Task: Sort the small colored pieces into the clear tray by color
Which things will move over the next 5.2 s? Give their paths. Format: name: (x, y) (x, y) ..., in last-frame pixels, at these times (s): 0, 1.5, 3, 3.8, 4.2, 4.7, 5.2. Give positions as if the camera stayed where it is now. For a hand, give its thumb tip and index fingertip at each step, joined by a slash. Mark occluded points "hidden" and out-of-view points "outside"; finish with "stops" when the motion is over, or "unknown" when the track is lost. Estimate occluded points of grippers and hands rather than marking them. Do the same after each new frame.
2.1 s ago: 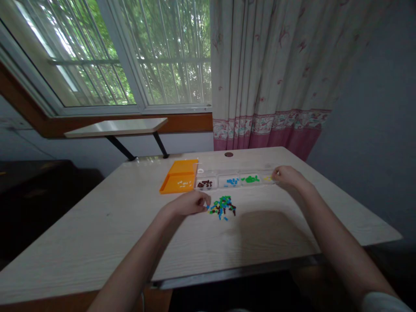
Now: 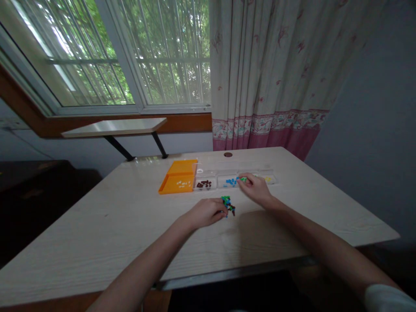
small light blue piece: (226, 216) (224, 197) hidden hidden hidden hidden hidden
long blue piece: (219, 217) (219, 217) (219, 219) (222, 202) (223, 202) (238, 182) (239, 180)
left hand: (226, 214)/(228, 217) (224, 200)/(224, 200) (216, 218)/(219, 220) (216, 204)/(219, 205) (219, 204)/(221, 204) (225, 212)/(221, 207) (226, 212)/(224, 208)
right hand: (239, 181)/(239, 179) (227, 199)/(227, 198) (239, 180)/(237, 178) (224, 205)/(224, 203) (226, 204)/(224, 203) (238, 183)/(237, 182) (240, 181)/(238, 180)

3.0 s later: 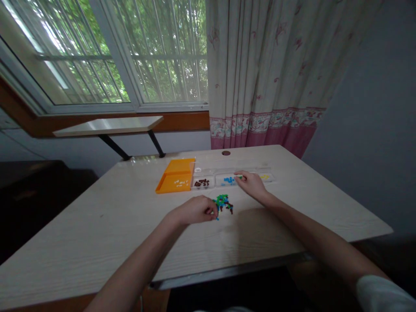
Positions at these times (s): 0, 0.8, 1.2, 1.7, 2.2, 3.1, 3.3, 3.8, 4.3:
long blue piece: (217, 218) (220, 200) (221, 201) (236, 180) (237, 178) hidden hidden hidden hidden
left hand: (214, 217)/(217, 219) (214, 203)/(217, 203) (217, 202)/(219, 203) (224, 211)/(220, 205) (225, 211)/(222, 207) (223, 211)/(222, 207) (223, 210)/(221, 207) (222, 211)/(222, 209) (224, 209)/(224, 208)
right hand: (237, 179)/(235, 176) (222, 203)/(222, 201) (224, 203)/(223, 201) (236, 181)/(235, 180) (238, 179)/(236, 178) (233, 199)/(234, 198) (233, 215)/(234, 208) (232, 209)/(229, 211) (232, 205)/(228, 205)

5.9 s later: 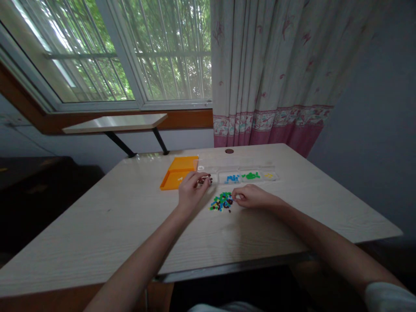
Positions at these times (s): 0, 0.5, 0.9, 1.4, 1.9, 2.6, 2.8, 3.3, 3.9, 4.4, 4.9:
left hand: (208, 179)/(208, 177) (201, 178)/(201, 175) (215, 190)/(217, 189) (223, 198)/(224, 197) (225, 198)/(225, 198) (215, 195)/(222, 194) (213, 195)/(219, 194) (215, 196)/(225, 194) (216, 197)/(221, 196) stops
right hand: (239, 200)/(233, 200) (240, 200)/(235, 200) (239, 201)/(233, 200) (234, 198)/(232, 197) (231, 199)/(230, 196) (243, 179)/(240, 177) (243, 179)/(240, 177) (243, 180)/(240, 177) (242, 175)/(241, 174) (234, 189)/(232, 189) (231, 197)/(229, 198)

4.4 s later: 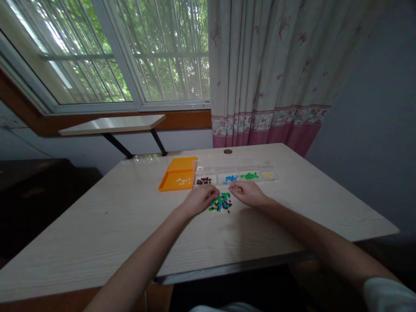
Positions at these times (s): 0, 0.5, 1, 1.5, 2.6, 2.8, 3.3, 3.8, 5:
small green piece: hidden hidden (224, 195) (224, 193) (236, 181) (237, 181) (240, 177) (247, 172) hidden
left hand: (216, 196)/(217, 196) (216, 196)/(219, 197) (222, 196)/(224, 196) (223, 195)/(223, 194) (215, 198)/(225, 193) (214, 197)/(222, 193) (214, 196)/(217, 196) (216, 190)/(218, 191) (223, 194)/(224, 194)
right hand: (232, 190)/(230, 190) (229, 198)/(227, 199) (225, 197)/(225, 197) (226, 195)/(226, 194) (238, 183)/(235, 180) (238, 183)/(236, 179) (242, 179)/(239, 176) (249, 175)/(247, 173) (231, 191)/(230, 190)

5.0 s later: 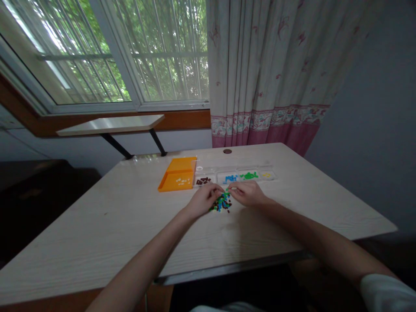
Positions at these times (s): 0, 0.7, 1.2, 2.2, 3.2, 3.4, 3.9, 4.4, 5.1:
small green piece: (226, 191) (239, 178) (243, 171) hidden hidden hidden hidden hidden hidden
left hand: (223, 194)/(224, 194) (222, 196)/(225, 196) (220, 189)/(223, 191) (226, 191)/(223, 195) (209, 213)/(206, 211) (211, 211)/(206, 210) (208, 211)/(208, 210) (214, 204)/(211, 206) (226, 195)/(225, 199)
right hand: (231, 191)/(230, 190) (241, 179)/(239, 178) (245, 172)/(245, 171) (227, 193)/(226, 192) (240, 179)/(238, 178) (240, 179)/(238, 177) (239, 176)/(237, 174) (232, 190)/(229, 189) (227, 195)/(225, 195)

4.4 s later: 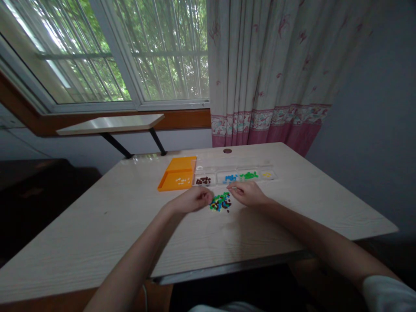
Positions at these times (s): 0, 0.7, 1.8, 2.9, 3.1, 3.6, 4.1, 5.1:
left hand: (213, 203)/(210, 206) (226, 195)/(224, 199) (211, 211)/(207, 210) (218, 193)/(215, 197) (220, 192)/(218, 196) (224, 194)/(223, 197) (223, 195)/(223, 196) (223, 192)/(224, 191)
right hand: (231, 190)/(229, 189) (226, 195)/(225, 194) (237, 184)/(236, 183) (250, 173)/(247, 173) (227, 194)/(224, 189) (225, 195)/(224, 193) (225, 195)/(223, 192) (227, 191)/(225, 189)

